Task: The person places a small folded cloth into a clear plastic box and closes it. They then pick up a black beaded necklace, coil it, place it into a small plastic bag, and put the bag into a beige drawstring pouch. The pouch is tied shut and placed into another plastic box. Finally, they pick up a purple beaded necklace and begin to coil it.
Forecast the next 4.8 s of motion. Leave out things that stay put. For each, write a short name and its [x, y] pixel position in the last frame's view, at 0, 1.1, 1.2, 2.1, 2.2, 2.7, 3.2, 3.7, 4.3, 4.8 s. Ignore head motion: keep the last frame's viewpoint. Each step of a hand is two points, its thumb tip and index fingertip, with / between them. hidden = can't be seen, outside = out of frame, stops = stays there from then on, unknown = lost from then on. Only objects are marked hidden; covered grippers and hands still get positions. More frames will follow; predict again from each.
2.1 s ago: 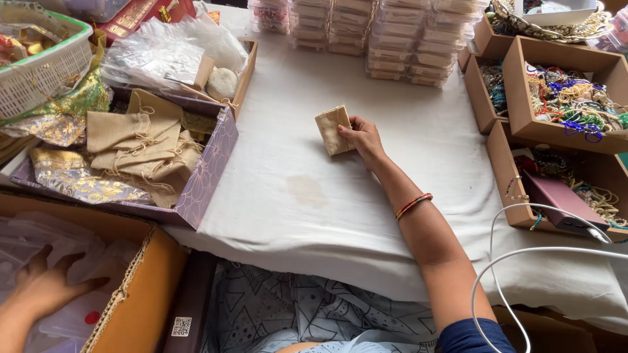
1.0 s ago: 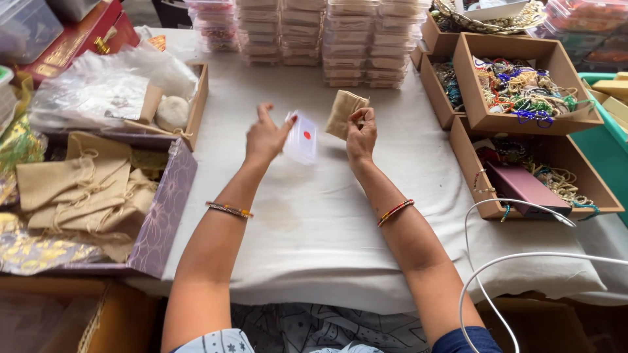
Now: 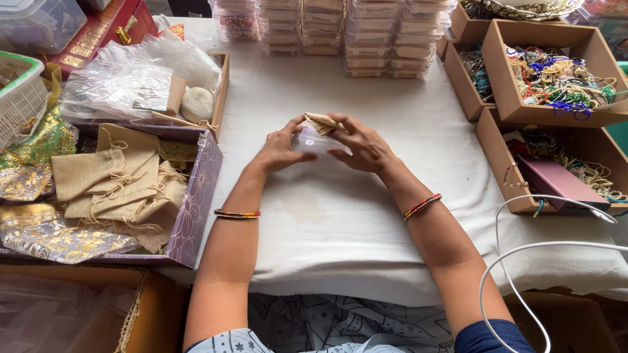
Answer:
folded beige cloth pouch: [320, 124] [318, 133] [315, 139] [324, 136] [325, 136] [331, 137] hidden hidden hidden hidden
clear plastic box with red sticker: [316, 141] [322, 135] [322, 134] [324, 133] [325, 132] [326, 132] [328, 137] stops
left hand: [316, 166]/[303, 116] [315, 165]/[304, 113] [316, 164]/[306, 116] [317, 148]/[312, 149] [318, 148]/[312, 148] [319, 148]/[316, 136] [323, 155]/[321, 126] [322, 157]/[319, 126] [318, 161]/[319, 131] [318, 160]/[321, 132]
right hand: [327, 151]/[327, 132] [334, 134]/[327, 122] [331, 140]/[321, 132] [328, 153]/[330, 148] [331, 153]/[333, 149] [350, 115]/[370, 87] [338, 156]/[338, 143] [341, 154]/[335, 136] stops

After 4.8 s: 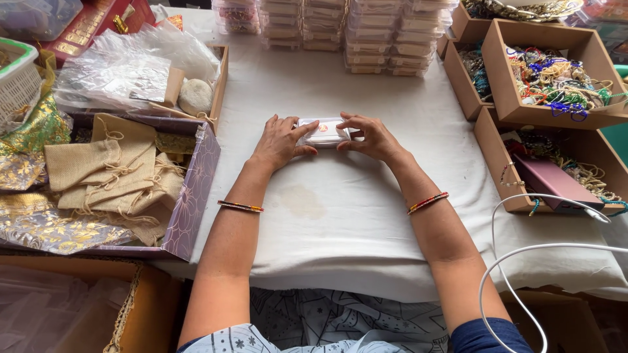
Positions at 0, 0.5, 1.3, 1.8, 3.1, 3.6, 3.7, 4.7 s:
clear plastic box with red sticker: [324, 132] [325, 127] [324, 126] [315, 110] [318, 61] stops
left hand: [315, 155]/[319, 126] [318, 145]/[312, 109] [314, 131]/[316, 116] [303, 130]/[297, 111] [306, 139]/[298, 125] [302, 143]/[297, 130] [302, 144]/[297, 131] [300, 120]/[296, 106]
right hand: [338, 148]/[336, 127] [338, 137]/[339, 118] [338, 133]/[332, 114] [317, 130]/[311, 116] [565, 39]/[578, 42] [530, 69]/[574, 70] [526, 90]/[563, 87] outside

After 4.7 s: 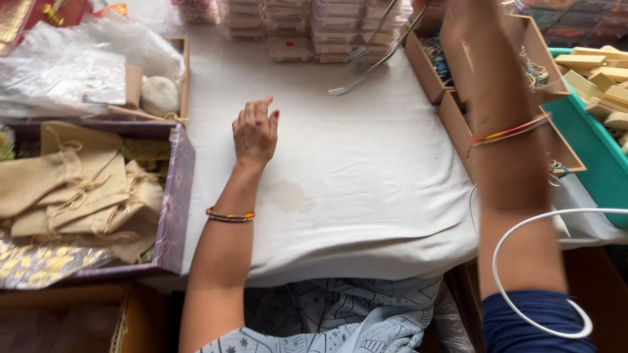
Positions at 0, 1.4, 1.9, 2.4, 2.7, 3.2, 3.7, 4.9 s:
black beaded necklace with pendant: [378, 54] [292, 121] [298, 133] [305, 133] [329, 126] [318, 137] [314, 136] [323, 136]
right hand: outside [299, 127]/[279, 115] [318, 126]/[324, 116] [339, 117]/[342, 116] [335, 110]/[338, 109] [347, 121]/[353, 109] [331, 134]/[339, 112] [359, 119]/[362, 96]

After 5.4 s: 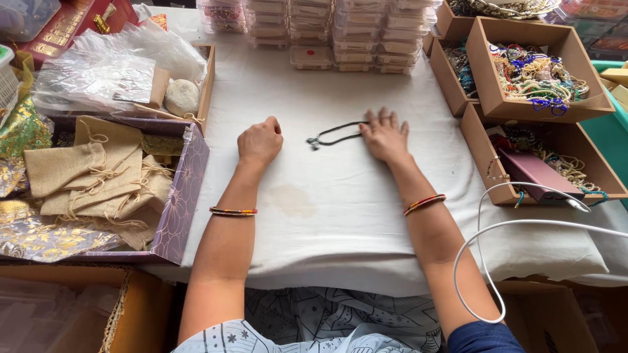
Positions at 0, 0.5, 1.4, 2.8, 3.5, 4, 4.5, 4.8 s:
black beaded necklace with pendant: [337, 134] [323, 145] [319, 134] [321, 141] [324, 138] [319, 141] [313, 133] [319, 147]
left hand: [273, 134]/[276, 132] [311, 142]/[315, 139] [278, 131]/[274, 141] [311, 134]/[313, 128] [327, 135]/[318, 128] [306, 119]/[298, 111] [279, 101]/[283, 118] [321, 133]/[312, 122]
right hand: [358, 126]/[365, 110] [305, 179]/[300, 171] [348, 136]/[348, 116] [327, 145]/[326, 120] [325, 129]/[330, 124] [329, 128]/[332, 126] [333, 130]/[334, 129] [329, 129]/[327, 129]

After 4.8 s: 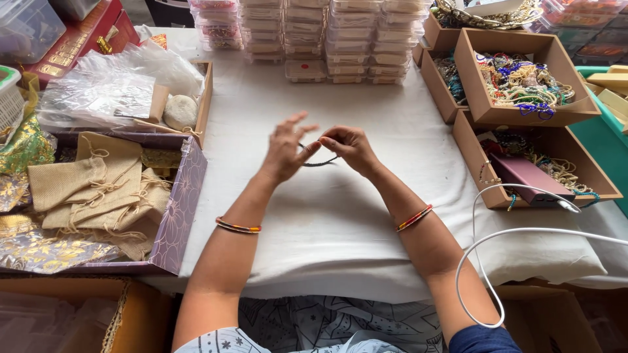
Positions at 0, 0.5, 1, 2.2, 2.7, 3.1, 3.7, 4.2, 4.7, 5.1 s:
left hand: [318, 142]/[309, 132] [275, 115]/[279, 126] [289, 118]/[294, 131] [297, 143]/[293, 138] [318, 153]/[311, 128] [311, 134]/[306, 138] [318, 155]/[313, 138] [278, 129]/[281, 131] [294, 121]/[300, 142] [308, 143]/[299, 118]
right hand: [326, 138]/[324, 138] [336, 132]/[337, 134] [323, 138]/[322, 142] [344, 137]/[351, 120] [324, 144]/[324, 139] [324, 144]/[320, 132] [329, 143]/[326, 138] [335, 137]/[335, 133] [321, 142]/[320, 135] [324, 135]/[324, 131]

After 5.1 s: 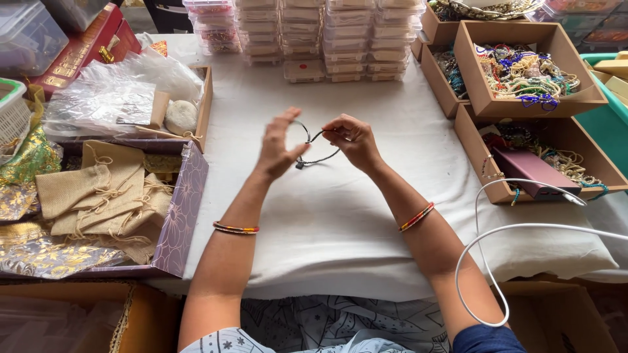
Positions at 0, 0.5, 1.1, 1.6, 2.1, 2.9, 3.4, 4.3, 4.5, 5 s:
black beaded necklace with pendant: [312, 148] [303, 143] [309, 156] [313, 155] [304, 135] [313, 149] [310, 146] [320, 145] stops
left hand: [310, 143]/[300, 118] [266, 110]/[287, 113] [301, 128]/[313, 136] [308, 148]/[306, 147] [301, 136]/[307, 119] [308, 139]/[313, 144] [309, 139]/[308, 133] [316, 141]/[316, 137] stops
right hand: [325, 134]/[325, 131] [316, 149]/[316, 145] [319, 146]/[319, 144] [321, 150]/[319, 143] [313, 153]/[313, 152] [318, 145]/[316, 139] [321, 143]/[327, 138] [323, 144]/[326, 123] [322, 144]/[325, 126] [319, 149]/[324, 119]

